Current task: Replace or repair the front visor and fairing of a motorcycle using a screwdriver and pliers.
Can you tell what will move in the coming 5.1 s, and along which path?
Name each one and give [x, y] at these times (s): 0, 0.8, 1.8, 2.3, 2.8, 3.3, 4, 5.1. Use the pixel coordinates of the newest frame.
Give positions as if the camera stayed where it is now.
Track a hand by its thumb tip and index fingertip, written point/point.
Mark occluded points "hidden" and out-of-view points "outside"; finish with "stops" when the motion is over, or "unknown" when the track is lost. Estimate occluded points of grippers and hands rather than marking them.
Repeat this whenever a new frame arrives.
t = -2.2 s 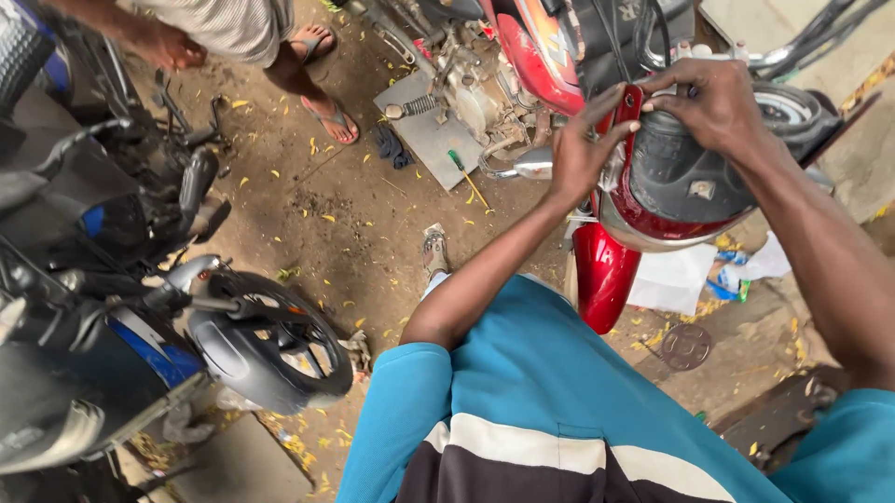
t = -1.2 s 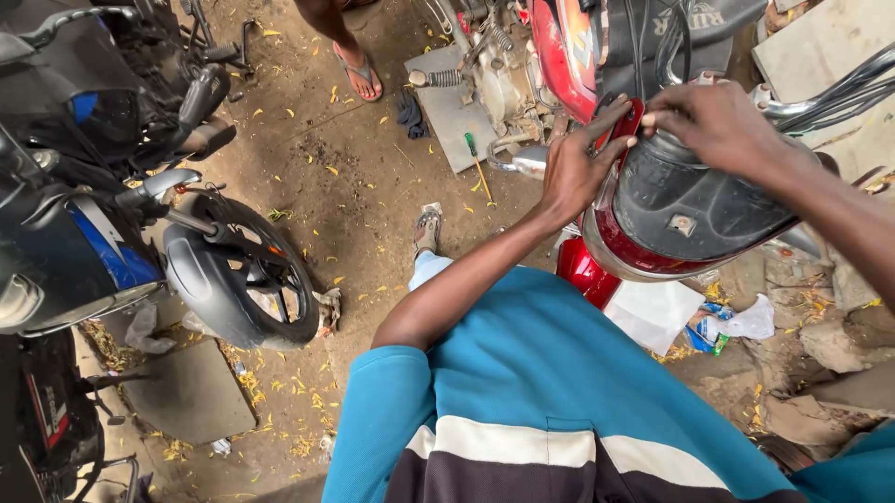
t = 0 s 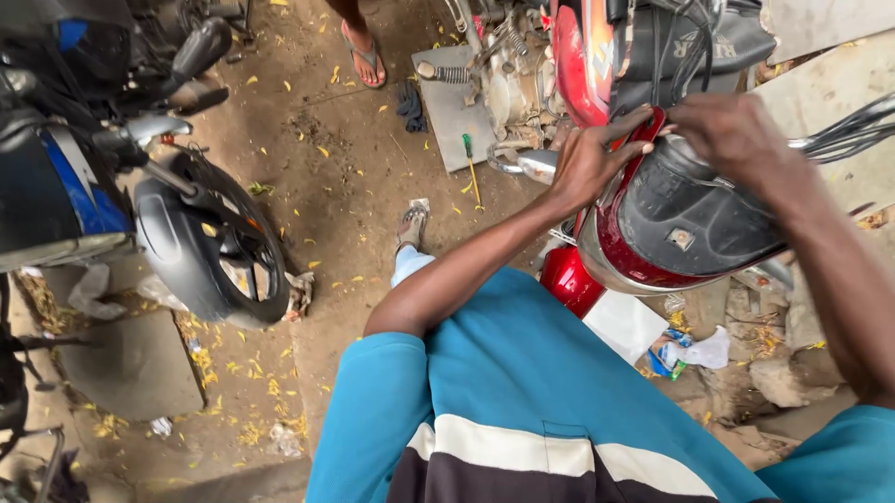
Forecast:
small clear plastic bag of screws: hidden hidden hidden [612, 154] [606, 155] [604, 154] [604, 163] [557, 179]
red motorcycle front fairing: [643, 268] [640, 271] [681, 252] [704, 246] [710, 246] [709, 255] [684, 258] [705, 248]
left hand: [650, 147]/[649, 106] [648, 148]/[648, 105] [641, 128]/[644, 90] [639, 121]/[636, 73] [635, 118]/[629, 81] [623, 112]/[626, 95] [637, 122]/[644, 93] [555, 126]/[583, 138]
right hand: [677, 122]/[672, 119] [677, 118]/[672, 122] [663, 100]/[659, 95] [668, 94]/[663, 79] [663, 92]/[650, 86] [678, 101]/[667, 90] [662, 123]/[669, 102] [661, 222]/[651, 212]

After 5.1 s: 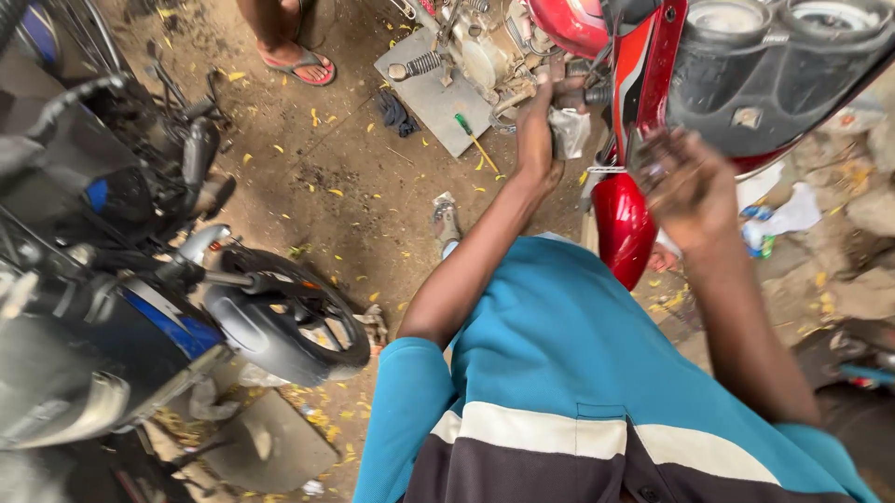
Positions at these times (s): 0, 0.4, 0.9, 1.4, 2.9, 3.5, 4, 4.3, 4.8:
small clear plastic bag of screws: [569, 133] [622, 123] [676, 151] [692, 199] [706, 255] [704, 296] [667, 319] [636, 320] [623, 301]
small purplish washer: [657, 170] [673, 162] hidden hidden [785, 256] [755, 303] [735, 336] [699, 342] hidden
left hand: [546, 80]/[580, 80] [591, 128]/[586, 99] [640, 162]/[635, 132] [656, 213]/[651, 182] [676, 267]/[672, 231] [676, 306]/[680, 271] [644, 333]/[653, 299] [613, 328]/[620, 299] [601, 314]/[607, 288]
right hand: [701, 133]/[685, 127] [688, 163]/[693, 148] [714, 173]/[713, 172] [729, 204]/[741, 190] [745, 261]/[756, 240] [735, 310]/[739, 300] [698, 334]/[706, 323] [668, 335]/[673, 326] [693, 327]/[680, 317]

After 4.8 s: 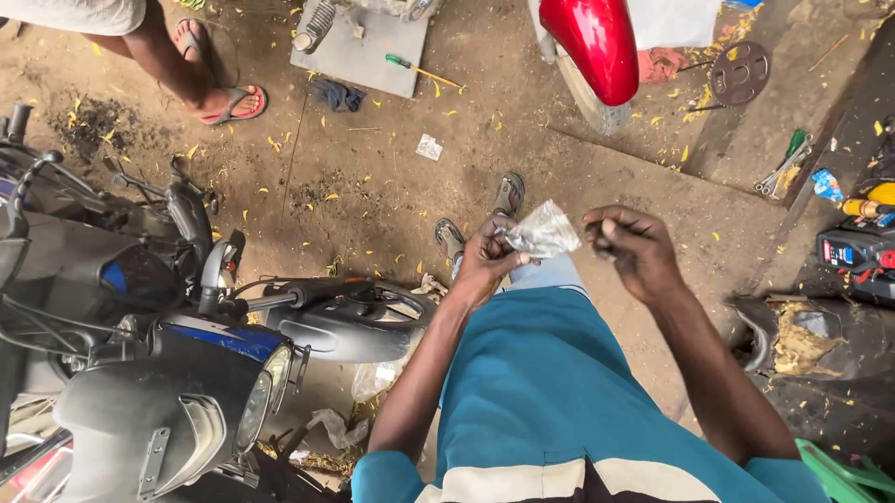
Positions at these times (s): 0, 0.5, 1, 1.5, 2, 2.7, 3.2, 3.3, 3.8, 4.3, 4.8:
small clear plastic bag of screws: [541, 232] [555, 209] [564, 214] [570, 215] [579, 213] [578, 209] [573, 222] [572, 232] [560, 240] [552, 238] [544, 233]
small purplish washer: hidden hidden hidden [668, 219] [681, 216] [685, 218] [674, 240] [677, 238] [656, 236] hidden hidden
left hand: [530, 255]/[522, 229] [544, 247]/[522, 203] [554, 245]/[535, 214] [531, 222]/[540, 209] [529, 222]/[539, 207] [562, 257]/[538, 201] [567, 245]/[555, 220] [569, 248]/[558, 222] [551, 232]/[545, 217] [532, 224]/[530, 230] [532, 236]/[525, 224]
right hand: [606, 221]/[591, 218] [591, 212]/[596, 205] [604, 217]/[614, 200] [609, 211]/[616, 197] [621, 202]/[632, 190] [632, 206]/[636, 194] [610, 232]/[616, 204] [610, 237]/[613, 203] [589, 247]/[584, 215] [577, 238]/[577, 223] [566, 247]/[561, 226]

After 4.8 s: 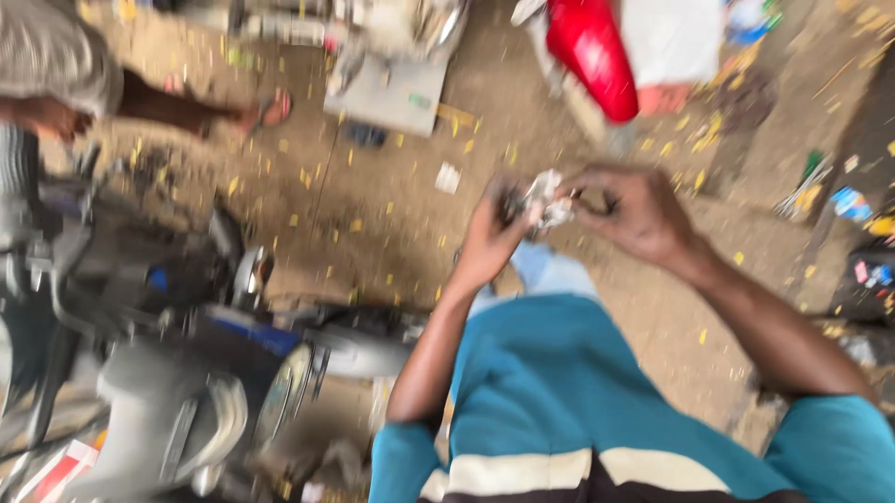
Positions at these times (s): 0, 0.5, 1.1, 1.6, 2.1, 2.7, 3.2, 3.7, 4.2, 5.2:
small clear plastic bag of screws: [547, 201] [530, 212] [540, 219] [547, 208] [557, 207] [554, 219] [537, 244] stops
small black bolt: hidden hidden hidden hidden hidden [586, 215] [579, 210] [556, 206] [552, 203] [562, 217]
small purplish washer: hidden hidden hidden hidden hidden hidden [629, 216] [596, 215] [589, 218] [565, 196]
left hand: [536, 208]/[530, 197] [537, 232]/[531, 205] [539, 229]/[532, 211] [548, 221]/[541, 204] [556, 217]/[543, 200] [549, 223]/[533, 211] [555, 211]/[554, 211] [550, 212]/[555, 202] [546, 211]/[547, 199] [559, 228]/[555, 213]
right hand: [567, 209]/[561, 188] [567, 215]/[552, 203] [570, 230]/[554, 214] [577, 220]/[570, 195] [581, 224]/[578, 196] [580, 221]/[584, 199] [577, 218]/[575, 192] [607, 190]/[597, 167] [605, 200]/[597, 193] [576, 199]/[578, 186]

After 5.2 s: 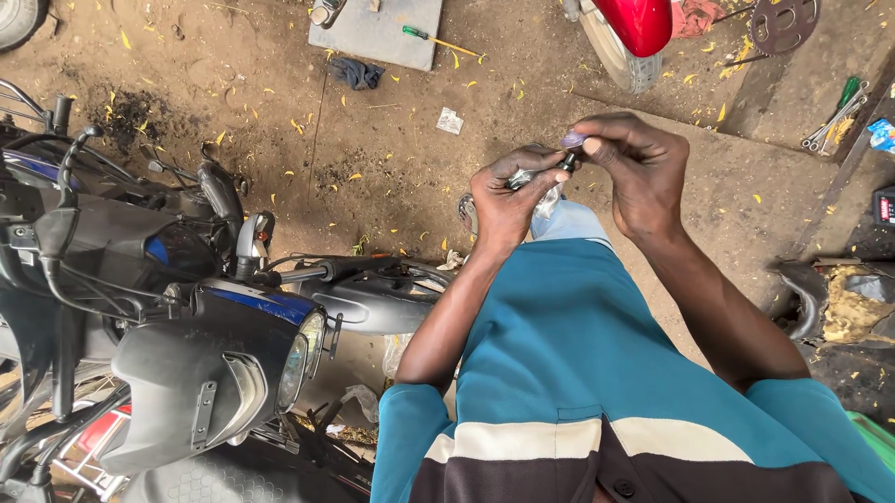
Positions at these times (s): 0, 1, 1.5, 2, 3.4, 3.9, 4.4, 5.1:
small clear plastic bag of screws: [537, 190] [531, 190] [537, 199] [534, 182] [562, 137] outside outside hidden
small black bolt: [568, 163] [567, 166] [572, 171] [571, 167] [596, 94] outside outside outside
small purplish washer: [572, 141] [569, 150] [573, 159] [572, 159] hidden hidden hidden outside
left hand: [565, 176]/[560, 160] [563, 175]/[554, 154] [563, 180]/[568, 157] [566, 176]/[567, 153] [581, 105]/[583, 69] outside outside outside
right hand: [585, 144]/[587, 128] [573, 170]/[585, 144] [573, 174]/[587, 153] [575, 173]/[586, 151] [588, 108]/[610, 74] outside outside outside

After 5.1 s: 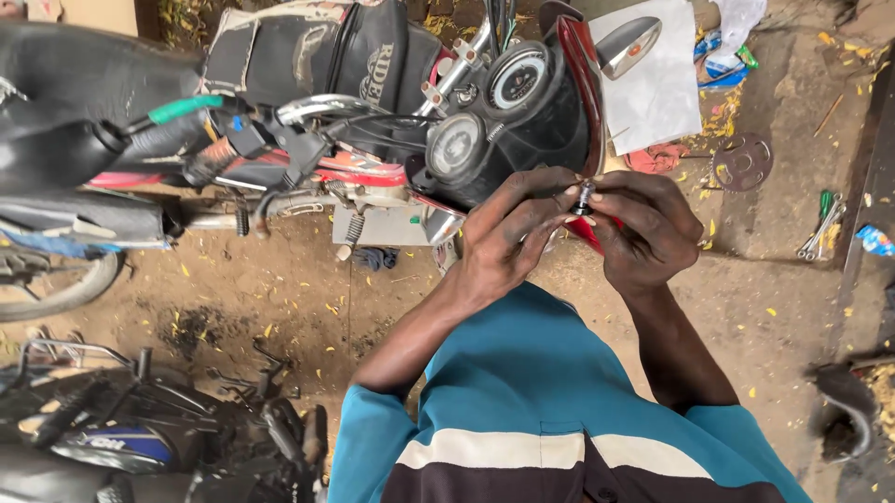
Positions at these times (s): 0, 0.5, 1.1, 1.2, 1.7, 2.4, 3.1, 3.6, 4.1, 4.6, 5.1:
small black bolt: [580, 207] [559, 215] [560, 206] [561, 207] [568, 192] [615, 171] [568, 122] [562, 105] [563, 75] hidden hidden
small purplish washer: [586, 187] [559, 200] [561, 195] [563, 198] [567, 181] hidden hidden hidden hidden hidden hidden
red motorcycle front fairing: [593, 119] [593, 119] [593, 119] [593, 119] [593, 119] [593, 119] [593, 119] [593, 119] [593, 119] outside [683, 102]
left hand: [567, 218]/[571, 193] [542, 221]/[542, 211] [543, 217]/[540, 211] [549, 215]/[548, 197] [548, 201]/[558, 184] [566, 208]/[567, 199] [548, 139]/[550, 118] [546, 116]/[553, 93] [552, 82]/[554, 67] [547, 51]/[547, 36] [546, 52]/[545, 37]
right hand: [585, 207]/[601, 191] [562, 218]/[576, 197] [560, 207]/[571, 195] [560, 208]/[574, 194] [562, 197]/[581, 183] [607, 191]/[613, 179] [574, 127]/[575, 110] [562, 113]/[582, 94] [567, 93]/[576, 84] [580, 76]/[585, 59] [575, 61]/[594, 19]

